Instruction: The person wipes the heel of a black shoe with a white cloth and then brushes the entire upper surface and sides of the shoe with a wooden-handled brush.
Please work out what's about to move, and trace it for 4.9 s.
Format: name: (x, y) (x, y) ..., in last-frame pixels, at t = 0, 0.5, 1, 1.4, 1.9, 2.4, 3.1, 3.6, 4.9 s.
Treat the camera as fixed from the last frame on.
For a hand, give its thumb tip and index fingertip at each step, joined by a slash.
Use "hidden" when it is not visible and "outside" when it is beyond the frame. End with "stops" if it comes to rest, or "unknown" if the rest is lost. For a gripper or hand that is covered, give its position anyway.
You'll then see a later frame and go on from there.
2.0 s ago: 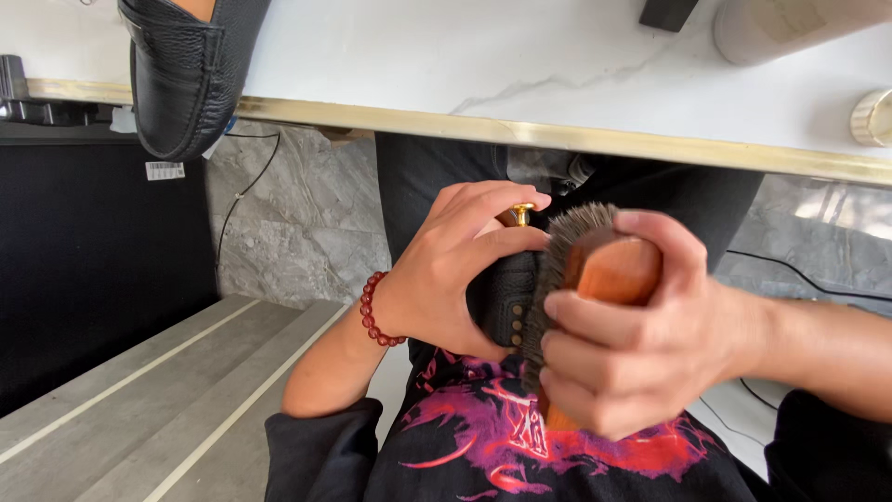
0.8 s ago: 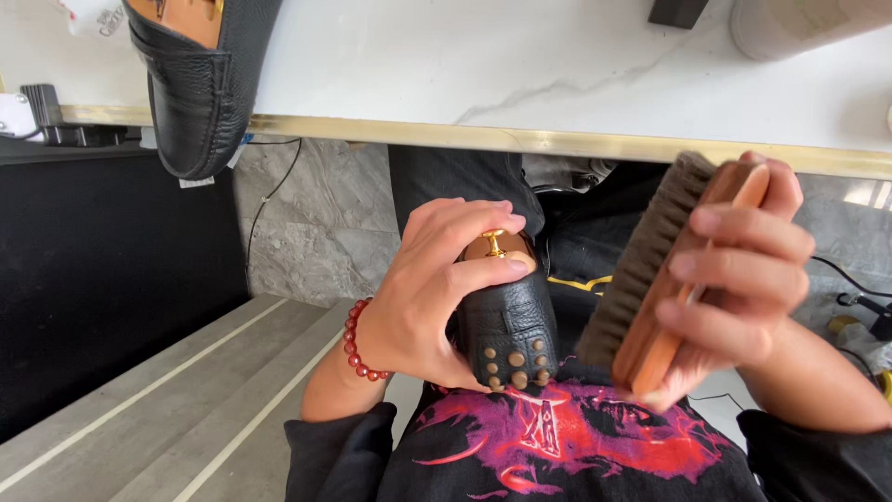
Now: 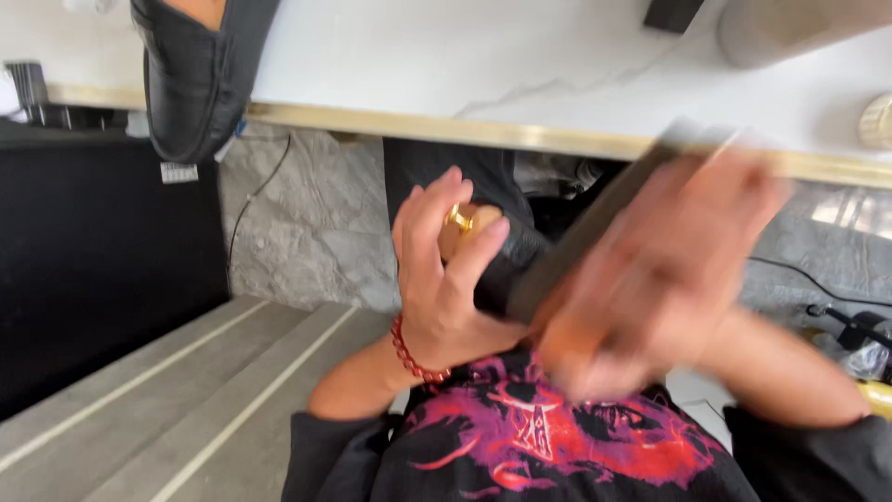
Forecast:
black leather loafer with shoe tree: (499, 262) (492, 251) (504, 239) (515, 279) (524, 321) (505, 343) (606, 322) (651, 225) (599, 167)
wooden-handled shoe brush: (627, 251) (564, 321) (622, 273) (737, 285) (706, 301) (665, 446) outside outside outside
left hand: (545, 297)/(493, 229) (530, 263)/(504, 240) (552, 279)/(495, 243) (567, 304)/(490, 283) (580, 349)/(520, 347) (488, 372)/(461, 287) (668, 321)/(872, 404) (683, 279)/(856, 294) (545, 248)/(533, 130)
right hand: (575, 328)/(586, 313) (519, 387)/(530, 396) (583, 313)/(627, 241) (654, 383)/(748, 288) (611, 374)/(687, 283) (650, 453)/(746, 380) (770, 480)/outside (802, 432)/outside (784, 408)/outside

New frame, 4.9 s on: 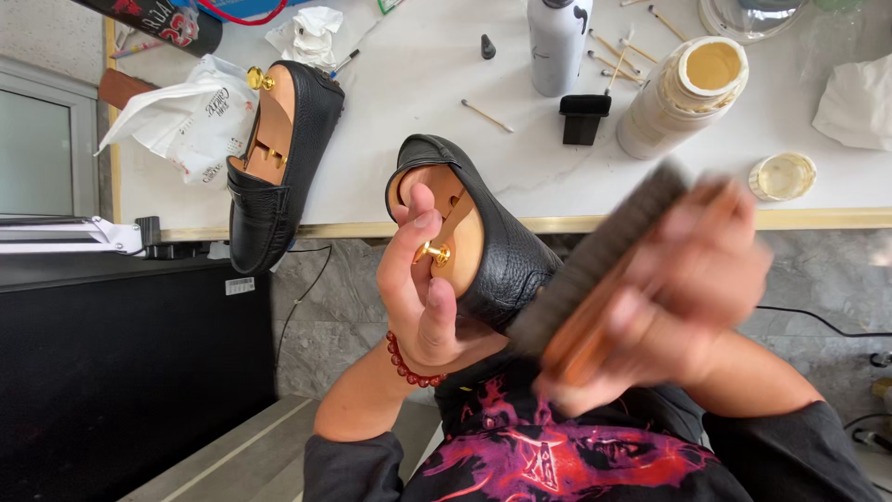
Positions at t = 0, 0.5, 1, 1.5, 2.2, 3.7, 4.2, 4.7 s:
black leather loafer with shoe tree: (471, 240) (473, 235) (467, 232) (453, 233) (432, 235) (469, 230) (463, 234) (441, 238)
wooden-handled shoe brush: (620, 276) (589, 308) (548, 349) (558, 300) (526, 326) (553, 341) (556, 331) (525, 334)
left hand: (450, 290)/(428, 224) (510, 303)/(448, 261) (502, 323)/(479, 255) (479, 311)/(442, 249) (491, 332)/(419, 311) (519, 310)/(505, 254) (480, 325)/(469, 220) (451, 371)/(441, 246)
right hand: (556, 357)/(624, 267) (520, 391)/(561, 337) (493, 423)/(503, 402) (521, 380)/(534, 317) (496, 410)/(474, 362) (486, 454)/(488, 394) (483, 423)/(498, 372) (490, 437)/(484, 372)

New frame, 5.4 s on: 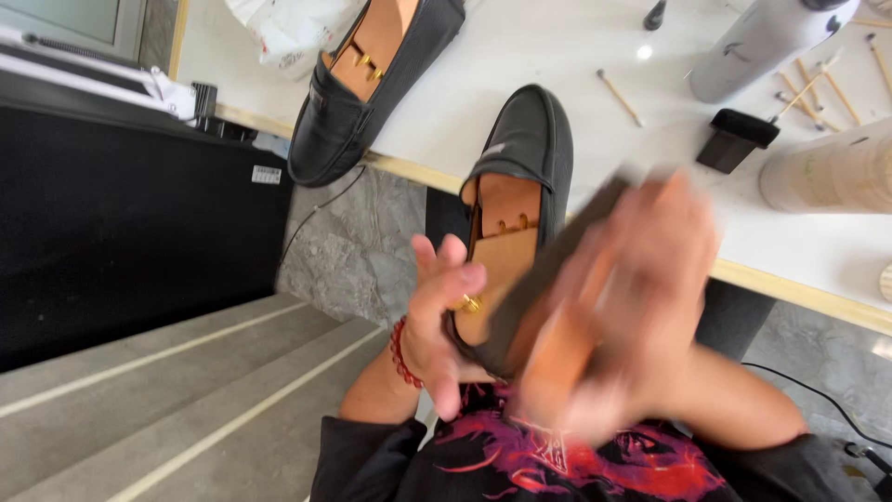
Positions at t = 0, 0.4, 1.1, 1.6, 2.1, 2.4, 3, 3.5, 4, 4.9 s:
black leather loafer with shoe tree: (510, 216) (557, 224) (581, 225) (557, 221) (535, 218) (524, 218) (515, 208) (520, 207) (587, 201) (616, 171)
wooden-handled shoe brush: (583, 293) (689, 282) (705, 343) (670, 284) (618, 297) (614, 255) (591, 298) (623, 324) (725, 338) (791, 288)
left hand: (504, 400)/(437, 359) (508, 415)/(551, 260) (530, 420)/(586, 263) (500, 432)/(560, 292) (476, 403)/(474, 357) (435, 413)/(482, 313) (463, 320)/(394, 305) (506, 290)/(389, 312) (579, 325)/(513, 279) (605, 277)/(636, 254)
right hand: (545, 361)/(604, 262) (614, 361)/(692, 265) (622, 405)/(689, 362) (624, 395)/(698, 282) (594, 392)/(634, 288) (590, 378)/(614, 279) (558, 412)/(584, 316) (570, 428)/(601, 367) (643, 376)/(703, 297) (617, 346)/(660, 285)

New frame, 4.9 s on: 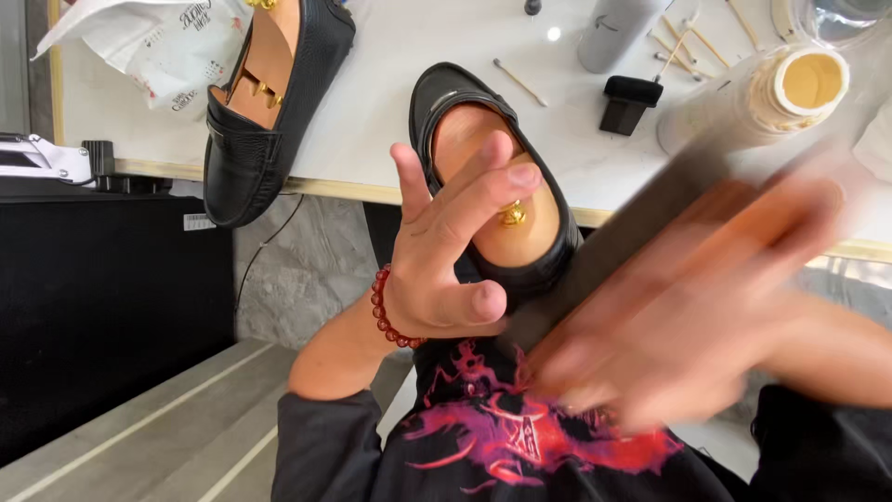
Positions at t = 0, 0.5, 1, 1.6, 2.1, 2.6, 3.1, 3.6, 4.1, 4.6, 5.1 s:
black leather loafer with shoe tree: (495, 188) (485, 239) (503, 240) (493, 237) (468, 250) (434, 243) (445, 226) (461, 201) (435, 198) (392, 193) (414, 196)
wooden-handled shoe brush: (669, 265) (712, 237) (642, 274) (548, 345) (540, 351) (532, 339) (561, 286) (591, 305) (608, 276) (442, 220) (475, 165)
left hand: (515, 284)/(517, 266) (538, 364)/(466, 239) (555, 339)/(479, 262) (540, 361)/(472, 306) (503, 367)/(419, 315) (476, 360)/(372, 314) (436, 392)/(411, 368) (507, 362)/(473, 268) (443, 279)/(427, 287) (367, 285)/(363, 303) (387, 283)/(369, 298)
right hand: (538, 347)/(563, 283) (643, 360)/(658, 331) (556, 357)/(540, 358) (573, 339)/(553, 339) (545, 327)/(543, 312) (530, 343)/(535, 320) (561, 374)/(571, 263) (594, 396)/(599, 290) (623, 359)/(608, 239) (431, 301)/(425, 238) (460, 239)/(466, 170)

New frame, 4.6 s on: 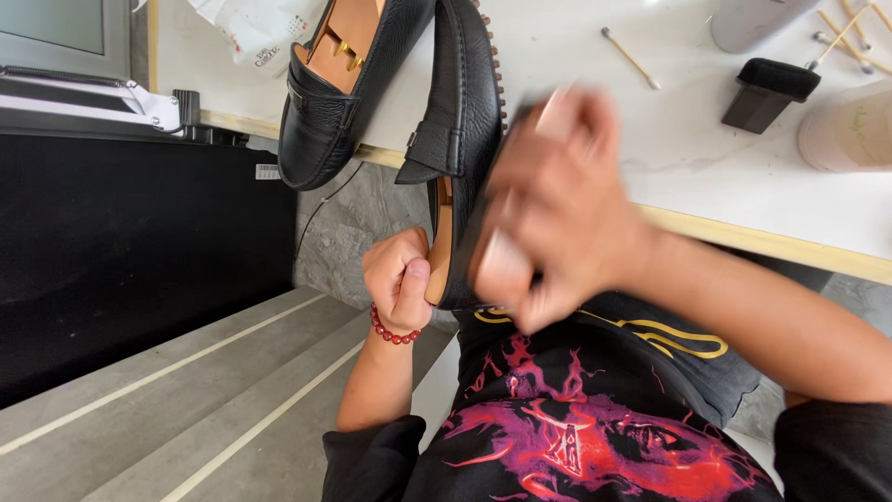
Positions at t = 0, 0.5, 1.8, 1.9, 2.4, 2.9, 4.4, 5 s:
black leather loafer with shoe tree: (457, 153) (486, 161) (500, 149) (495, 155) (493, 152) (500, 163) (551, 140) (552, 131)
wooden-handled shoe brush: (519, 195) (570, 131) (508, 325) (551, 197) (552, 257) (583, 244) (651, 302) (766, 279)
left hand: (423, 258)/(416, 273) (446, 260)/(425, 272) (456, 253)/(427, 270) (449, 255)/(424, 271) (466, 253)/(437, 272) (491, 258)/(455, 275) (667, 249)/(597, 255) (701, 227)/(632, 239)
right hand: (495, 286)/(497, 216) (538, 220)/(558, 136) (511, 342)/(509, 313) (548, 239)/(583, 183) (537, 296)/(562, 247) (570, 278)/(601, 241) (655, 321)/(657, 322) (733, 302)/(790, 287)

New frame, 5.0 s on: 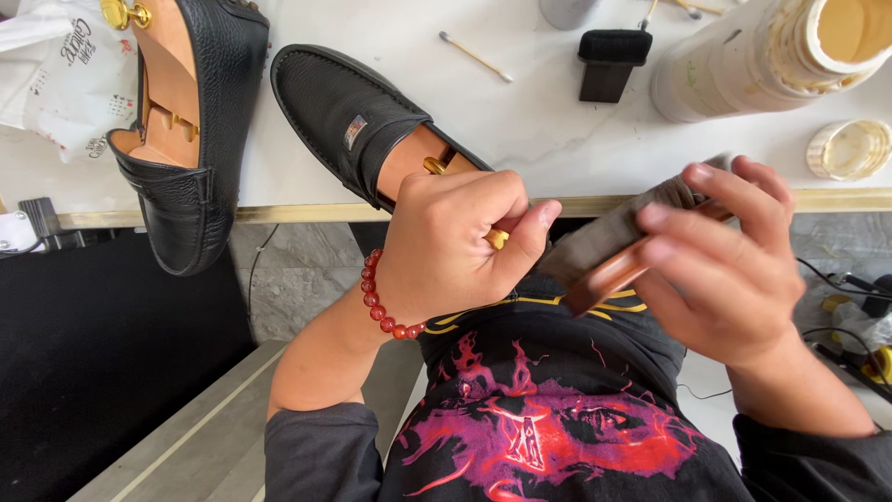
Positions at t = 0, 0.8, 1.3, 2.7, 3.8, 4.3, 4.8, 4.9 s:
black leather loafer with shoe tree: (387, 146) (429, 149) (439, 162) stops
wooden-handled shoe brush: (638, 237) outside outside outside outside (877, 164) (881, 163) outside
cream polish bottle: (769, 63) (769, 63) (717, 49) outside stops
round cream bottle cap: (849, 149) (849, 149) (849, 149) (849, 149) outside outside outside outside
left hand: (556, 206)/(499, 232) (640, 200)/(605, 137) (741, 154)/outside (675, 224)/(737, 162) outside outside outside outside
right hand: (624, 263)/(651, 244) outside outside outside outside outside outside outside

